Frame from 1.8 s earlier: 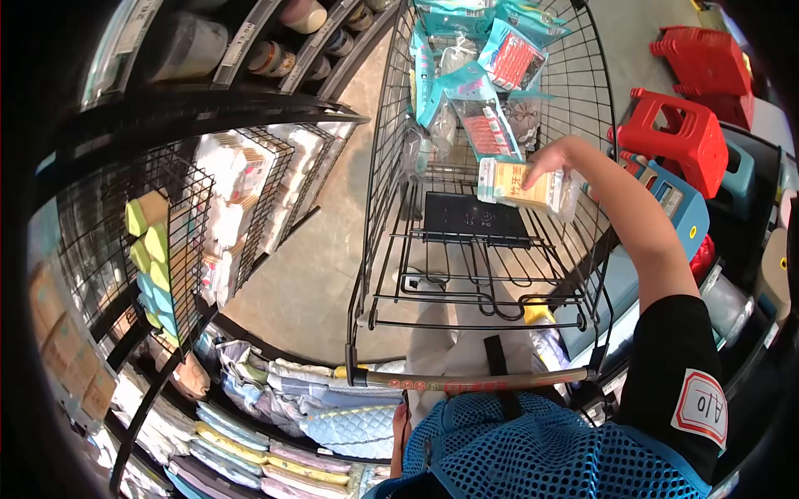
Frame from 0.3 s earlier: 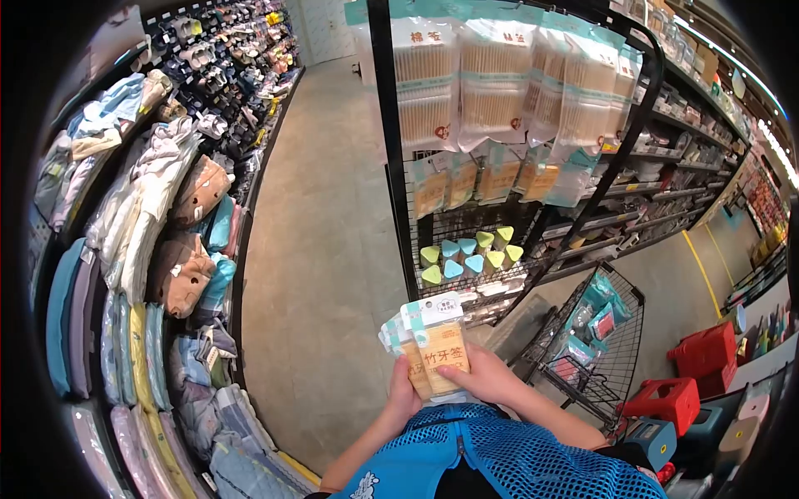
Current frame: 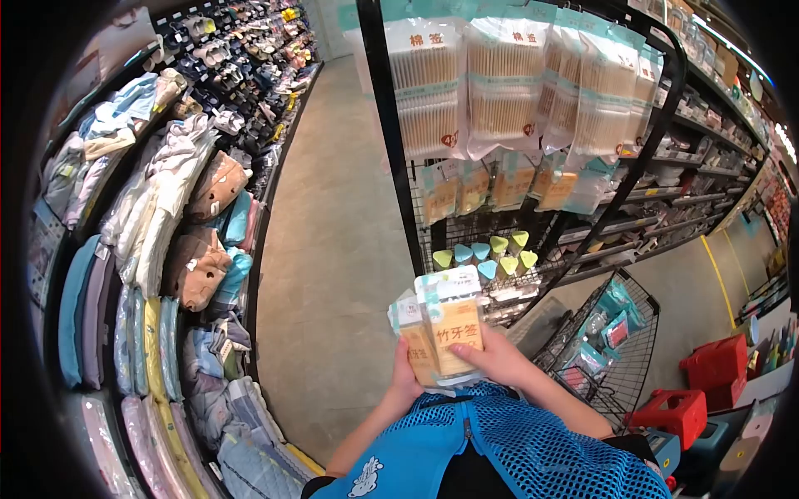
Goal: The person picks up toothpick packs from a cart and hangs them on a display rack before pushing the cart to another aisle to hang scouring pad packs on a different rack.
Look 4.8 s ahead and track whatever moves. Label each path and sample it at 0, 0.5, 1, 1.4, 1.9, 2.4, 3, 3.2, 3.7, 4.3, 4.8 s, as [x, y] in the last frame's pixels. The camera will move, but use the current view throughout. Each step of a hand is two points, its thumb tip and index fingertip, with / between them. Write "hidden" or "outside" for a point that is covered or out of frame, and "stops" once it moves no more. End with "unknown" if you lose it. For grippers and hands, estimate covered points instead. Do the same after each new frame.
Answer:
bunch of bamboo toothpick packs: [415, 343] [416, 325] [406, 318] [406, 324] [419, 328] [422, 330] [415, 335] [414, 335] [420, 338] [416, 339] [426, 335]
bamboo toothpick pack: [454, 327] [503, 224] [490, 218] [513, 185] stops
bamboo toothpick pack: hidden hidden hidden hidden [443, 321] [469, 262] [455, 227] [459, 234] [457, 233] [441, 204] [441, 204]
left hand: [399, 337]/[426, 327] [377, 318]/[411, 304] [363, 312]/[395, 293] [361, 321]/[399, 304] [387, 321]/[419, 310] [393, 326]/[426, 313] [386, 333]/[415, 319] [385, 335]/[414, 320] [390, 334]/[419, 322] [387, 341]/[413, 327] [399, 328]/[428, 318]
right hand: [455, 348]/[453, 325] [505, 238]/[495, 232] [490, 232]/[483, 227] [486, 248]/[479, 246] [454, 334]/[448, 320] [479, 290]/[472, 273] [466, 243]/[455, 234] [468, 250]/[457, 240] [468, 247]/[456, 238] [456, 296]/[445, 288] [468, 331]/[461, 317]

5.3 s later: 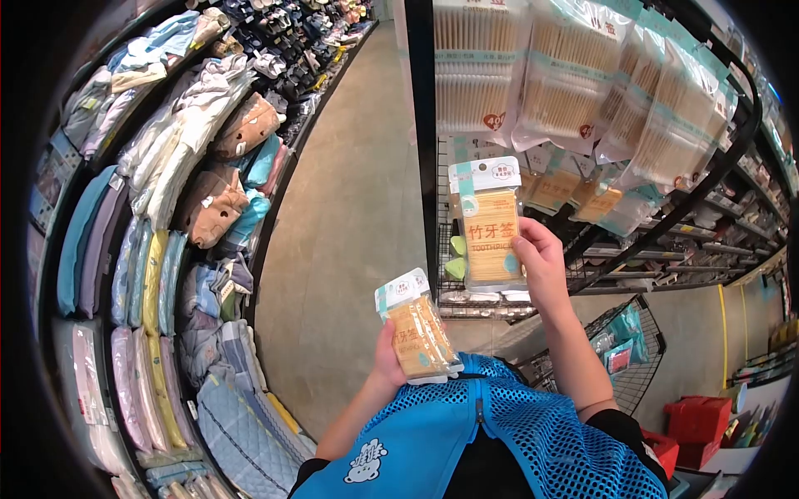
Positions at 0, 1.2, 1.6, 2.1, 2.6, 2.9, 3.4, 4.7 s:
bunch of bamboo toothpick packs: [417, 328] [411, 310] [422, 306] [429, 316] [426, 314] [432, 315] [424, 308] [430, 315]
bamboo toothpick pack: [489, 227] [472, 184] stops
bamboo toothpick pack: hidden [423, 315] [440, 313] [539, 235] [531, 228] [516, 188] stops
bamboo toothpick pack: hidden hidden hidden hidden hidden hidden [434, 317] [569, 209]
left hand: [386, 318]/[426, 309] [397, 302]/[426, 293] [415, 311]/[431, 299] [420, 312]/[437, 297] [417, 311]/[436, 297] [422, 312]/[439, 296] [408, 307]/[429, 301] [423, 316]/[432, 302]
right hand: [513, 238]/[504, 221] [437, 332]/[449, 313] [463, 310]/[469, 304] [561, 257]/[568, 251] [553, 248]/[559, 244] [532, 237]/[534, 228] [456, 334]/[459, 319] [585, 228]/[577, 220]

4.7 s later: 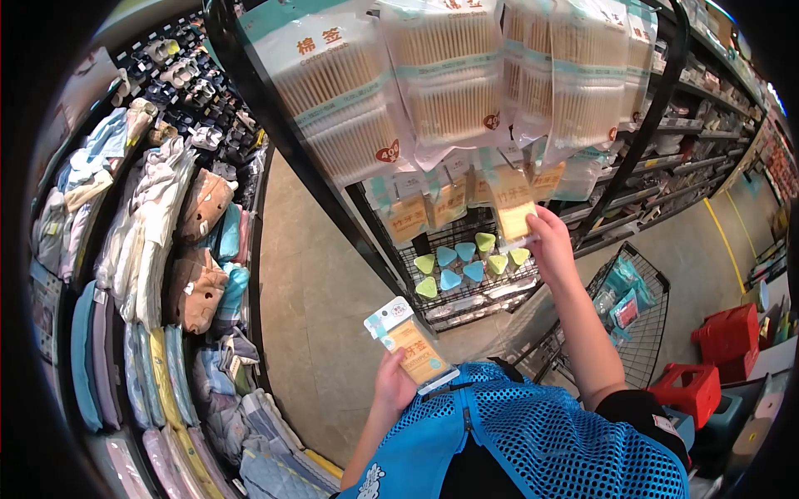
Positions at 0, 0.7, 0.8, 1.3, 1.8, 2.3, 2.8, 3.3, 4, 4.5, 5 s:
black wire shopping cart: [621, 314] [621, 314] [621, 314] [621, 314] [621, 314] [621, 314] [621, 314] [605, 347] [612, 356] [629, 366] [641, 357]
bunch of bamboo toothpick packs: [409, 346] [431, 324] [447, 319] [582, 207] [569, 204] [546, 177] stops
bamboo toothpick pack: [511, 200] [492, 181] stops
left hand: [402, 350]/[407, 333] [433, 337]/[432, 318] [446, 341]/[444, 318] [438, 349]/[442, 331] [434, 352]/[438, 336] [434, 360]/[438, 344] [401, 381]/[410, 366] [379, 409]/[391, 397] [443, 425]/[453, 413] [556, 391]/[547, 375] [567, 379]/[561, 368]
right hand: [531, 215]/[522, 208] [457, 332]/[454, 317] [475, 322]/[470, 310] [602, 219]/[598, 208] [590, 211]/[584, 202] [573, 267]/[565, 266] [578, 305]/[573, 304] [603, 424]/[606, 429] [606, 439]/[606, 443] [623, 446]/[622, 446] [635, 437]/[633, 435]

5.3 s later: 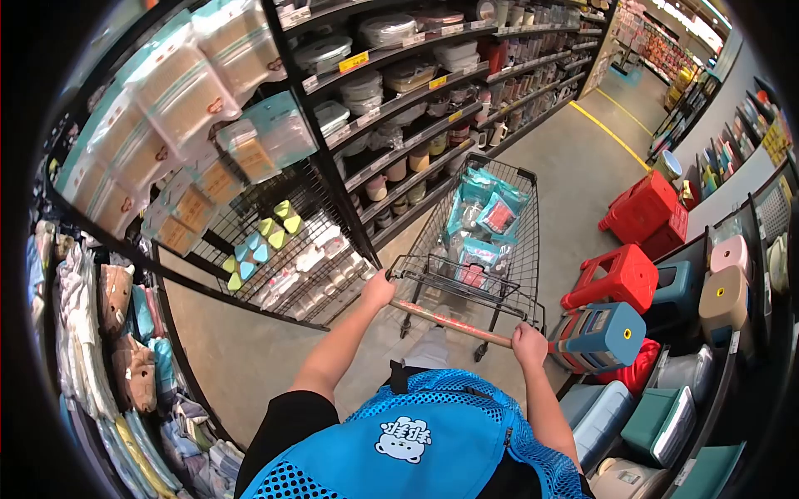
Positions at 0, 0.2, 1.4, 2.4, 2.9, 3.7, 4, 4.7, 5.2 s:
black wire shopping cart: [481, 242] [491, 227] [536, 164] [564, 127] [568, 115] [585, 99] [590, 95] [612, 95] [617, 92]
left hand: [393, 282]/[389, 275] [405, 260]/[400, 256] [477, 161]/[472, 162] [519, 124]/[514, 125] [533, 106]/[528, 107] [554, 88]/[549, 89] [563, 86]/[559, 85] [587, 81]/[584, 81] [597, 77]/[594, 78]
right hand: [519, 330]/[520, 331] [525, 313]/[526, 315] [567, 217]/[567, 221] [596, 161]/[597, 164] [600, 144]/[600, 147] [608, 122]/[607, 125] [614, 119]/[614, 122] [630, 111]/[629, 114] [635, 107]/[634, 110]

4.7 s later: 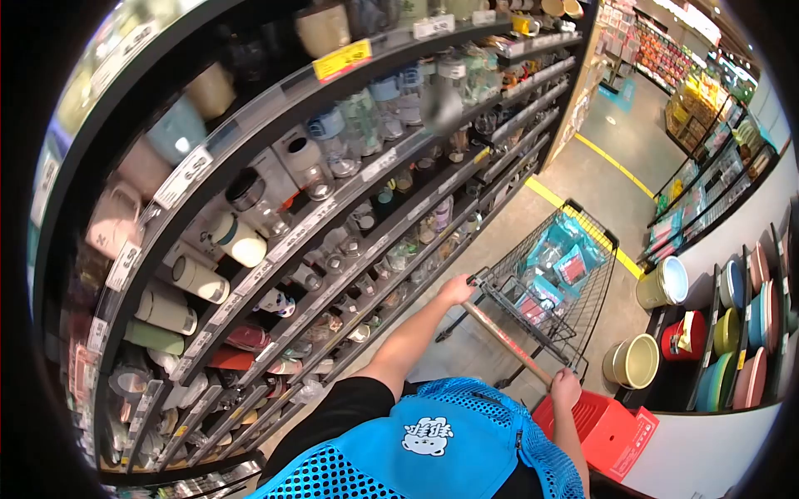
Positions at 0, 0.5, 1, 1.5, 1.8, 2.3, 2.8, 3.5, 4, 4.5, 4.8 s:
black wire shopping cart: [553, 279] [578, 243] [592, 207] [613, 191] [626, 179] [638, 159] [636, 140] [648, 130] [654, 126] [656, 127] [658, 135]
left hand: [473, 289]/[470, 284] [517, 248]/[513, 243] [542, 212]/[536, 209] [560, 186]/[557, 184] [574, 173]/[570, 172] [594, 150]/[592, 151] [597, 132]/[596, 133] [611, 119]/[610, 119] [622, 115]/[621, 115] [632, 114]/[630, 115] [635, 119]/[635, 120]
right hand: [562, 373]/[560, 375] [596, 327]/[594, 330] [609, 285]/[608, 289] [624, 250]/[624, 254] [636, 228]/[635, 231] [649, 197]/[648, 200] [647, 166]/[646, 169] [656, 151]/[656, 154] [664, 146]/[664, 148] [671, 148]/[670, 150] [673, 142]/[673, 145]

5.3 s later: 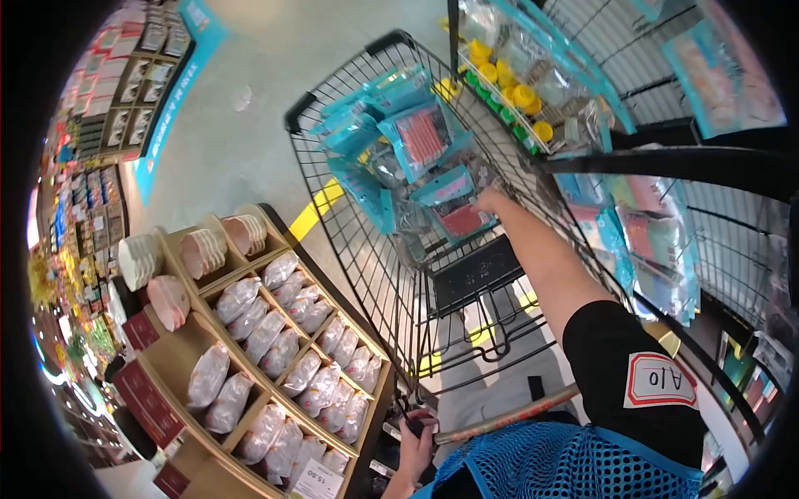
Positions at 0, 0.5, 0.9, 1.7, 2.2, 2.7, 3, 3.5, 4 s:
black wire shopping cart: [424, 218] [452, 213] stops
teal pack of pink scouring pads: [454, 206] [455, 206] [442, 189] [679, 494] [699, 496] hidden hidden hidden hidden
teal pack of pink scouring pads: [421, 135] [421, 135] [403, 138] [384, 304] [435, 291] [513, 309] [559, 293] [615, 267] [653, 295]
left hand: [426, 427]/[420, 415] [411, 164]/[379, 155] [415, 145]/[398, 144] [378, 442]/[402, 418] [451, 466]/[477, 437] [564, 487]/[580, 445] [601, 466]/[616, 430] [647, 435]/[652, 397] [662, 433]/[665, 404]
right hand: [471, 215]/[481, 200] [469, 215]/[476, 203] [474, 207]/[473, 192] [678, 448]/[686, 429] [698, 426]/[698, 418] [706, 388]/[705, 379] [723, 354]/[719, 340] [693, 390]/[696, 365] [690, 427]/[696, 409]

